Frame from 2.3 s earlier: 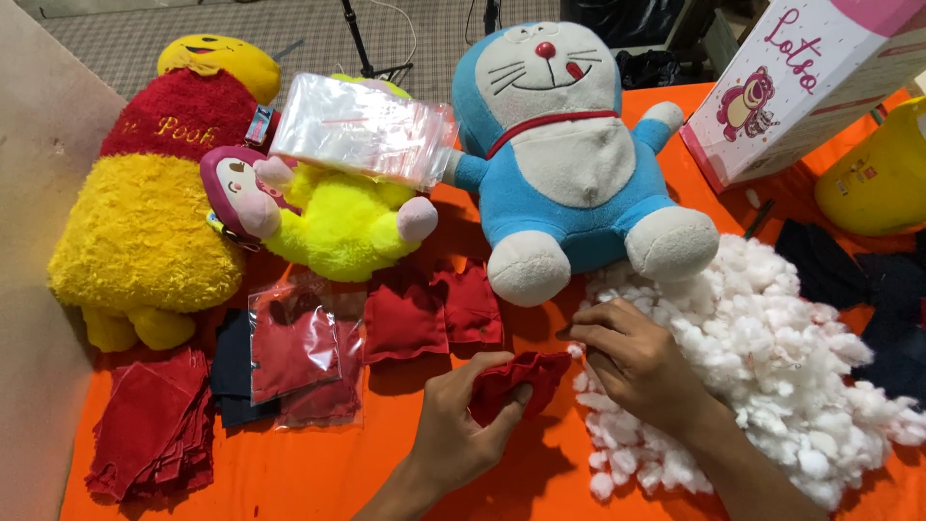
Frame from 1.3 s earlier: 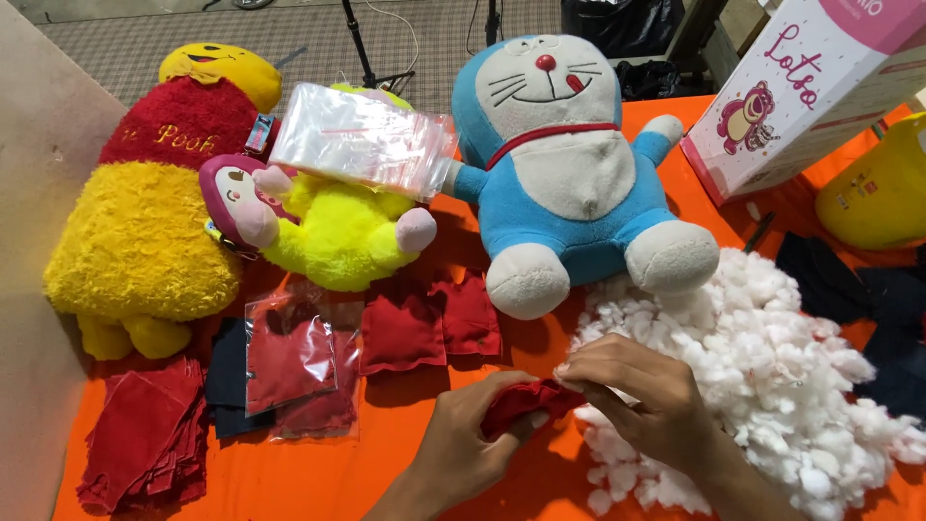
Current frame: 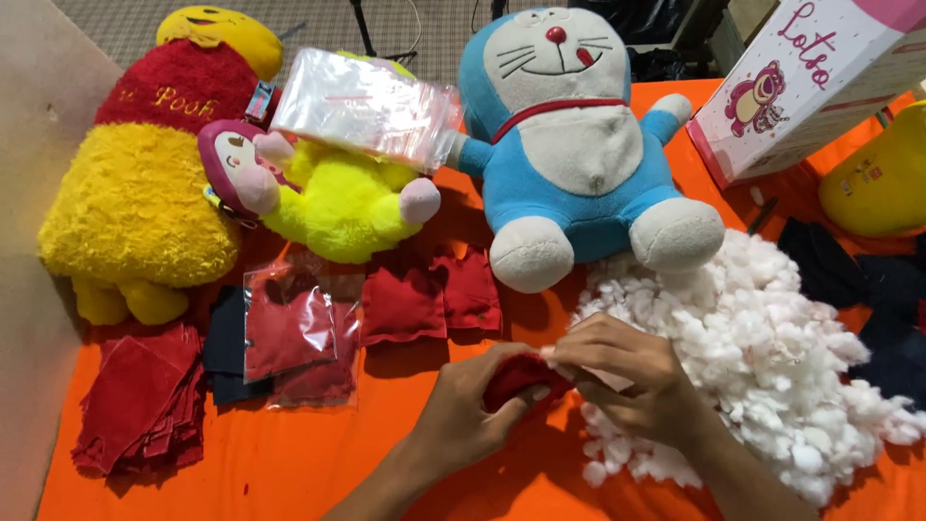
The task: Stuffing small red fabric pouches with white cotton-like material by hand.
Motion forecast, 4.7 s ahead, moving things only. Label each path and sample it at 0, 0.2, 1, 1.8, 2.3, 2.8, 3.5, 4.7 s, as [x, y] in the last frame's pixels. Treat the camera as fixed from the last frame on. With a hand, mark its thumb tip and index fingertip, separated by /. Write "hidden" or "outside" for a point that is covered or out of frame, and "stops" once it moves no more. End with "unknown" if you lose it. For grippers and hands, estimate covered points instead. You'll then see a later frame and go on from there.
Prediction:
white cotton tuft: [550, 356] [554, 359] [546, 375] hidden hidden hidden hidden hidden
right hand: [564, 379]/[549, 353] [559, 372]/[556, 355] [550, 389]/[546, 366] [544, 396]/[527, 381] [548, 402]/[543, 376] [544, 409]/[537, 387] [545, 393]/[543, 380] [549, 372]/[552, 355]

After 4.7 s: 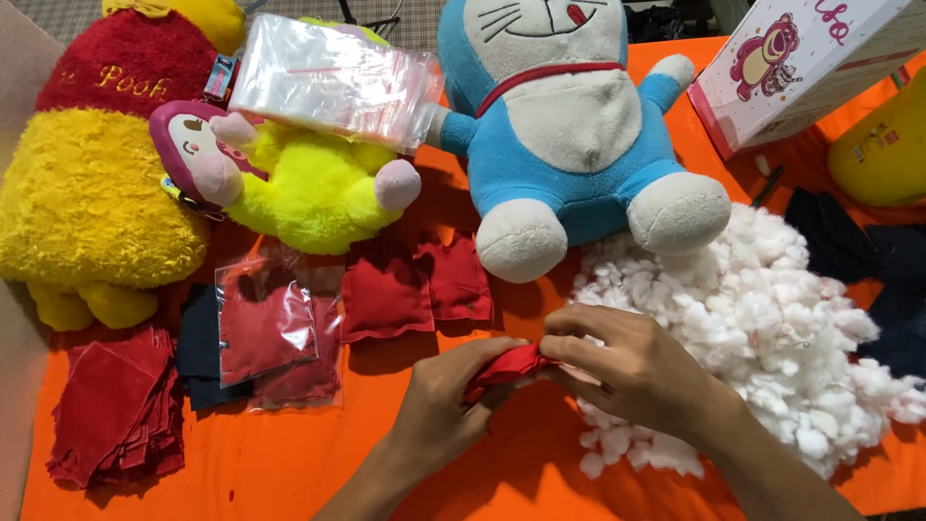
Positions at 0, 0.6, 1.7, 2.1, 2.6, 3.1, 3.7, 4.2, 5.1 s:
red fabric pouch: [512, 366] [509, 367] [510, 383] [513, 380] [508, 383] [512, 380] [515, 373] [486, 345] [517, 342]
left hand: [522, 379]/[520, 345] [518, 381]/[518, 345] [530, 404]/[531, 363] [532, 396]/[532, 358] [533, 400]/[525, 368] [530, 393]/[526, 371] [529, 391]/[530, 357] [492, 351]/[488, 317] [528, 352]/[530, 327]
right hand: [542, 367]/[545, 350] [538, 370]/[539, 355] [540, 395]/[526, 395] [552, 390]/[527, 368] [558, 399]/[521, 381] [559, 404]/[524, 396] [542, 392]/[540, 372] [544, 354]/[555, 333] [561, 326]/[558, 319]

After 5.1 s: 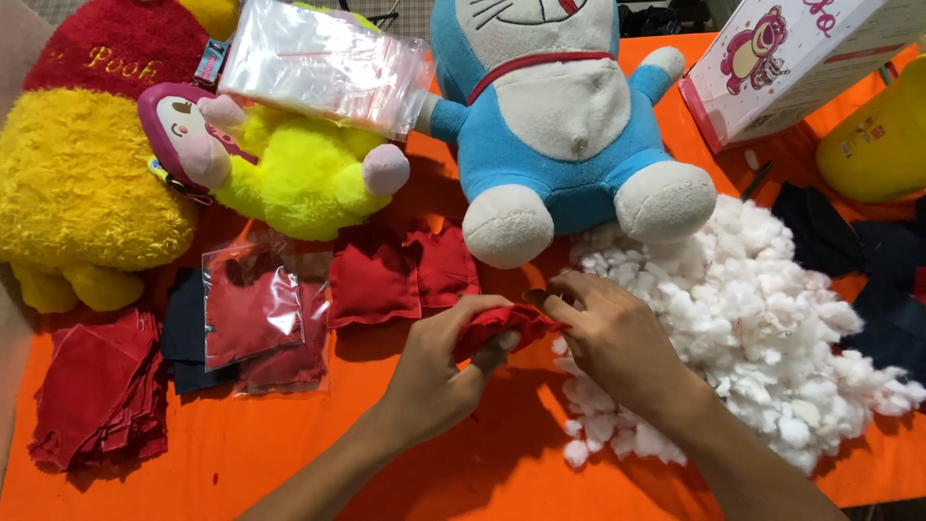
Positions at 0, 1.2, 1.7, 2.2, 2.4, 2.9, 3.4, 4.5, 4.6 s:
red fabric pouch: [503, 327] [484, 317] stops
left hand: [515, 336]/[517, 312] [493, 319]/[492, 309] [502, 326]/[498, 327] [501, 330]/[502, 321] [498, 328]/[499, 324] [495, 322]/[497, 313] stops
right hand: [549, 314]/[547, 307] [561, 302]/[556, 278] [566, 312]/[553, 302] [573, 327]/[558, 300] [570, 325]/[554, 300] [565, 321]/[558, 299] [571, 308]/[558, 288] [568, 311]/[563, 296] [578, 295]/[574, 282]

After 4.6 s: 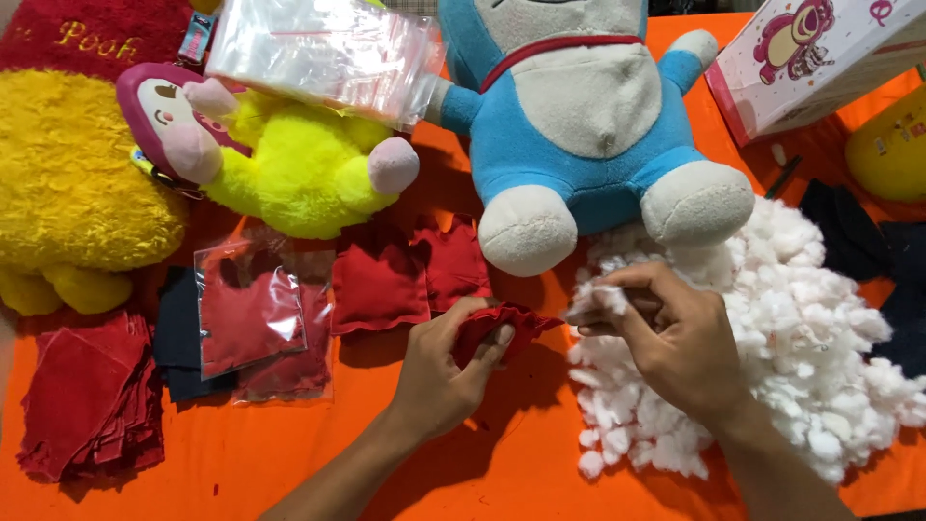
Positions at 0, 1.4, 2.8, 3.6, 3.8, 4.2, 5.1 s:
red fabric pouch: [501, 330] [502, 332] [503, 332] [505, 341] [510, 344] [511, 349] [516, 351]
white cotton tuft: [596, 302] [627, 324] [600, 297] [594, 294] [575, 318] [556, 339] [555, 347]
left hand: [508, 331]/[508, 322] [512, 332]/[513, 325] [513, 332]/[511, 325] [516, 341]/[512, 338] [520, 346]/[519, 327] [533, 365]/[526, 326] [535, 369]/[526, 329]
right hand: [600, 303]/[595, 289] [599, 310]/[585, 291] [587, 310]/[580, 267] [586, 306]/[587, 272] [572, 330]/[569, 318] [563, 358]/[553, 338] [553, 357]/[560, 332]

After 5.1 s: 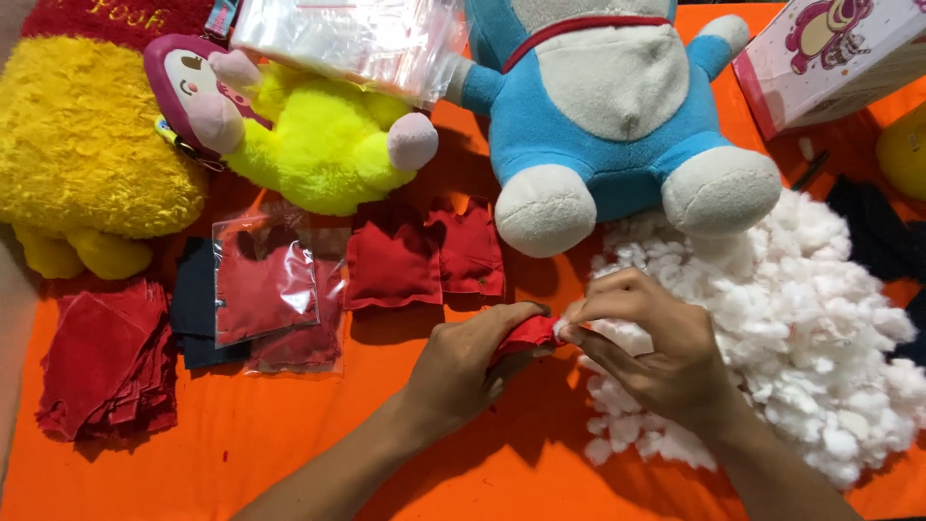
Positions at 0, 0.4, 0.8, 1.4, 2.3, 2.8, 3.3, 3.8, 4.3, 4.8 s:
red fabric pouch: [527, 334] [528, 336] [530, 341] [525, 342] [540, 318] [557, 310] [546, 314] [524, 287] [513, 329] [525, 322]
left hand: [545, 353]/[537, 313] [545, 351]/[540, 314] [549, 357]/[545, 312] [541, 355]/[546, 325] [547, 348]/[535, 306] [546, 348]/[539, 309] [538, 342]/[541, 287] [513, 314]/[514, 268] [524, 350]/[510, 312] [539, 336]/[534, 308]
right hand: [564, 339]/[573, 314] [550, 365]/[541, 338] [560, 358]/[549, 325] [573, 349]/[557, 337] [564, 344]/[563, 299] [566, 342]/[560, 302] [565, 343]/[556, 311] [613, 306]/[598, 266] [598, 317]/[585, 275] [591, 310]/[585, 287]

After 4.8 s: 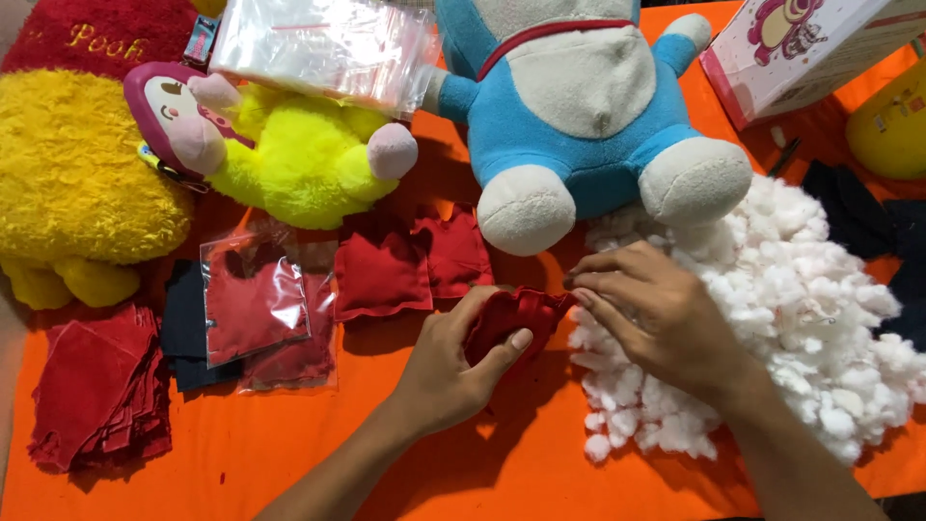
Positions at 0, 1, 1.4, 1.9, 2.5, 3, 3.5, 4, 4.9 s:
red fabric pouch: [514, 321] [529, 343] [523, 345] [516, 344] [517, 347] [524, 358] [507, 334] [514, 347] [526, 337]
white cotton tuft: hidden [557, 319] [556, 332] [551, 337] hidden hidden hidden hidden hidden
left hand: [528, 334]/[522, 308] [544, 362]/[545, 318] [548, 365]/[548, 321] [542, 360]/[543, 320] [534, 355]/[536, 320] [552, 370]/[542, 328] [534, 346]/[527, 320] [543, 355]/[539, 324] [536, 353]/[541, 323]
right hand: [579, 305]/[572, 283] [564, 333]/[564, 312] [564, 346]/[555, 319] [549, 349]/[555, 331] [545, 353]/[538, 340] [547, 370]/[535, 356] [551, 339]/[544, 314] [553, 351]/[545, 329] [557, 351]/[544, 326]

